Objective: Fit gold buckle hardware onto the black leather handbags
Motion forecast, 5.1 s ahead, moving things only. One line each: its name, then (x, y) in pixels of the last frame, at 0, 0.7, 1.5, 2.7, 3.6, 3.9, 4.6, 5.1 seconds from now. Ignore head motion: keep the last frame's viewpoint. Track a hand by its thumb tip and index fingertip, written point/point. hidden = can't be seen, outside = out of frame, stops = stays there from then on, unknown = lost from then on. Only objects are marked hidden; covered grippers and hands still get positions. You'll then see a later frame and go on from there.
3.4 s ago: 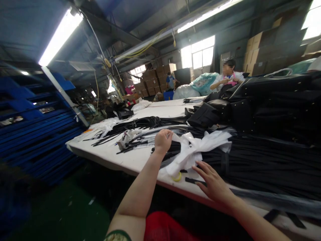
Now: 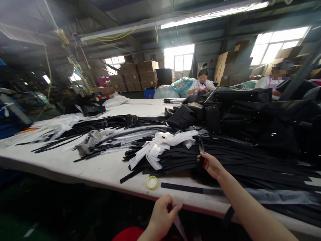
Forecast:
translucent plastic sleeve: (180, 226) (180, 201) (197, 217) (195, 227) (192, 222) (193, 222) (195, 222) (195, 209)
black leather strap: hidden (226, 166) (259, 178) (245, 192) (235, 192) (232, 194) (223, 195) (211, 187)
left hand: (178, 205)/(172, 211) (181, 202)/(176, 208) (218, 182)/(215, 184) (194, 228)/(191, 231) (195, 226)/(190, 227) (195, 226)/(191, 228) (201, 219)/(199, 225) (197, 193)/(197, 206)
right hand: (200, 153)/(201, 155) (221, 168)/(215, 163) (275, 167)/(270, 155) (206, 204)/(200, 203) (218, 196)/(211, 195) (215, 199)/(209, 199) (206, 204)/(198, 203) (207, 182)/(200, 182)

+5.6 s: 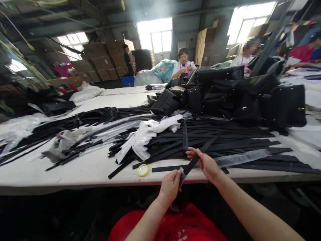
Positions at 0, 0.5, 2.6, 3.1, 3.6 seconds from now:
translucent plastic sleeve: (181, 177) (183, 178) (237, 155) (244, 157) (249, 157)
black leather strap: (197, 157) (194, 161) (236, 156) (240, 159) (242, 159)
left hand: (181, 171)/(181, 182) (184, 168)/(185, 178) (174, 174)/(169, 180) stops
right hand: (193, 154)/(185, 155) (190, 162)/(183, 160) unknown

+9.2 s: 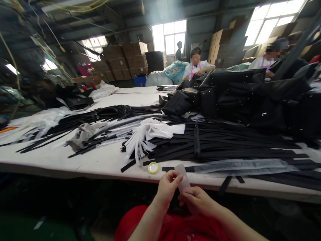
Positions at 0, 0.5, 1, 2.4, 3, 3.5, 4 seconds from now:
translucent plastic sleeve: (183, 181) (184, 190) (200, 184) (193, 190) (192, 197) (197, 207) (204, 193)
black leather strap: hidden (224, 154) (249, 141) (235, 171) (227, 173) (216, 179) (222, 169)
left hand: (182, 176)/(179, 180) (184, 182)/(179, 186) (206, 178)/(205, 180) (199, 193)/(194, 194) (199, 192)/(196, 193) (205, 189)/(203, 198) (207, 182)/(205, 190)
right hand: (181, 195)/(180, 207) (217, 154)/(211, 149) (260, 138)/(250, 134) (234, 170)/(225, 168) (227, 171)/(219, 170) (219, 168)/(209, 167) (213, 172)/(203, 171)

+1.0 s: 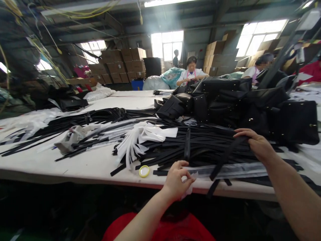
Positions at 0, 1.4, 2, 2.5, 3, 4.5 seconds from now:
translucent plastic sleeve: (188, 185) (181, 192) (180, 199) (184, 209) (192, 195) (186, 195)
black leather strap: (235, 144) (220, 172) (213, 175) (203, 181) (209, 171) (198, 173)
left hand: (193, 180)/(192, 181) (187, 195)/(182, 196) (187, 194)/(184, 195) (192, 190)/(191, 200) (194, 183)/(193, 192) (192, 166)/(191, 170)
right hand: (244, 141)/(235, 137) (219, 171)/(211, 170) (213, 173)/(206, 172) (206, 170)/(197, 169) (201, 174)/(191, 173) (192, 175)/(186, 173)

